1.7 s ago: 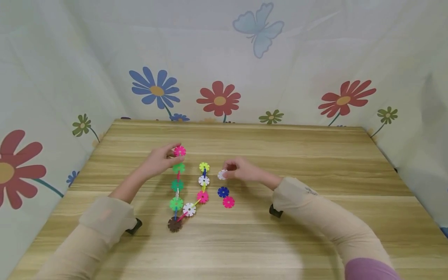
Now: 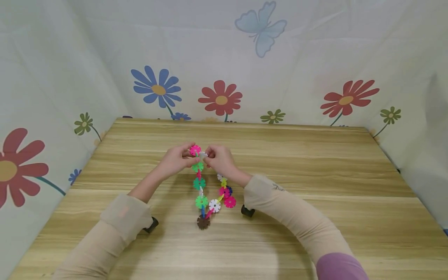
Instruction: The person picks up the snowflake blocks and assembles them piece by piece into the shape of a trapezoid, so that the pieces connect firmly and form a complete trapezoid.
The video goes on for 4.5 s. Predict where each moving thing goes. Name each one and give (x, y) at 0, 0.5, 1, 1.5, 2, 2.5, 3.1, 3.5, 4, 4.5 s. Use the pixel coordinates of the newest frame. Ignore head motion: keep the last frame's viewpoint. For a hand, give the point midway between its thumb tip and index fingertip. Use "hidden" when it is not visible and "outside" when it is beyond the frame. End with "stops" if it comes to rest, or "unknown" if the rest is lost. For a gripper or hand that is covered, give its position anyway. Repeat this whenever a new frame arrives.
multicolored snowflake block assembly: (199, 184) (202, 184) (201, 183) (193, 177) (188, 175) (187, 175) (192, 176) (196, 175) (205, 173) (211, 174)
white snowflake block: (203, 155) (202, 153) (202, 152) (192, 147) (186, 145) (185, 146) (185, 148) (186, 147) (193, 146) (198, 149)
blue snowflake block: (228, 191) (228, 191) (228, 191) (228, 191) (230, 192) (230, 193) (235, 186) (234, 176) (230, 169) (225, 161)
left hand: (195, 150) (196, 149) (196, 150) (185, 145) (180, 142) (180, 143) (180, 146) (180, 145) (187, 146) (192, 149)
right hand: (200, 158) (200, 157) (200, 156) (215, 167) (225, 188) (225, 192) (230, 185) (230, 176) (228, 168) (222, 159)

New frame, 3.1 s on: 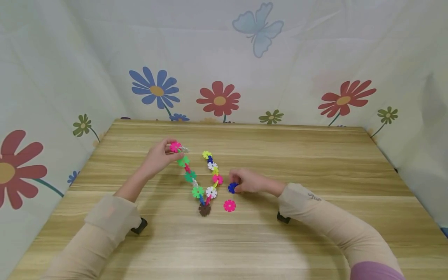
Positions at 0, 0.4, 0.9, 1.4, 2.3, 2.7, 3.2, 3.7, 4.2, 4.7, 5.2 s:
multicolored snowflake block assembly: (190, 177) (194, 176) (203, 174) (210, 175) (215, 178) (217, 178) (217, 178) (220, 177) (222, 177) (221, 174) (215, 168)
white snowflake block: (183, 149) (184, 148) (191, 147) (197, 150) (204, 152) (205, 151) (207, 150) (210, 148) hidden hidden hidden
blue snowflake block: (233, 187) (232, 177) (229, 170) (223, 162) (214, 155) (214, 153) (216, 152) (218, 150) (216, 150) (212, 148) (203, 146)
left hand: (179, 147) (179, 146) (185, 147) (191, 149) (198, 151) (199, 151) (201, 148) (204, 146) (207, 145) (205, 144) (197, 141)
right hand: (229, 186) (229, 176) (227, 169) (221, 159) (212, 152) (213, 149) (214, 149) (217, 147) (214, 147) (216, 149) (218, 178)

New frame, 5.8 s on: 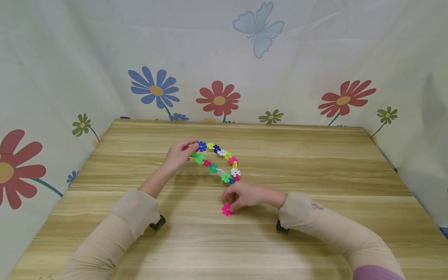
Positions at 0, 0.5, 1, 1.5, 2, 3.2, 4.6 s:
multicolored snowflake block assembly: (213, 167) (213, 168) (214, 168) (217, 169) (221, 172) (224, 178) (227, 187)
blue snowflake block: (202, 146) (201, 146) (202, 146) (204, 149) (208, 150) (214, 154) (220, 162)
pink snowflake block: (227, 210) (227, 210) (229, 206) (227, 168) (224, 153) (224, 153) (226, 160)
left hand: (195, 142) (195, 142) (195, 142) (196, 145) (201, 147) (207, 149) (216, 158)
right hand: (222, 205) (223, 208) (225, 202) (224, 166) (221, 153) (222, 151) (223, 159)

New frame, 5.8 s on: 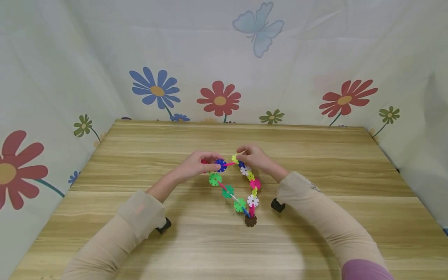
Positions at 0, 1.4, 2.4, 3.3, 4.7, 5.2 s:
multicolored snowflake block assembly: (228, 191) (221, 191) (220, 195) (221, 196) (221, 177) (225, 178)
blue snowflake block: (221, 165) (216, 163) (218, 166) (216, 167) (201, 159) (203, 163)
pink snowflake block: (230, 164) (225, 163) (226, 166) (224, 167) (207, 154) (208, 157)
left hand: (219, 163) (215, 161) (218, 164) (217, 166) (201, 159) (202, 164)
right hand: (232, 154) (230, 158) (229, 162) (227, 162) (238, 163) (240, 167)

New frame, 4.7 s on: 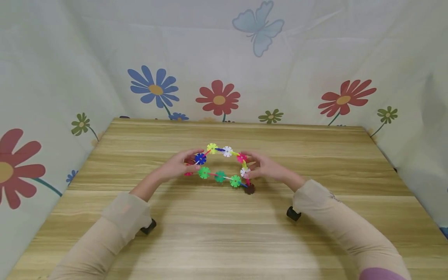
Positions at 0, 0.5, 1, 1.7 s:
multicolored snowflake block assembly: (220, 177) (223, 177) (241, 167) (246, 162)
white snowflake block: (196, 166) (197, 169) (215, 162) hidden
blue snowflake block: (200, 159) (202, 162) (219, 155) (224, 153)
pink snowflake block: (206, 153) (207, 156) (222, 150) (228, 148)
left hand: (200, 158) (201, 163) (217, 155) (224, 152)
right hand: (237, 163) (239, 166) (252, 154) (259, 148)

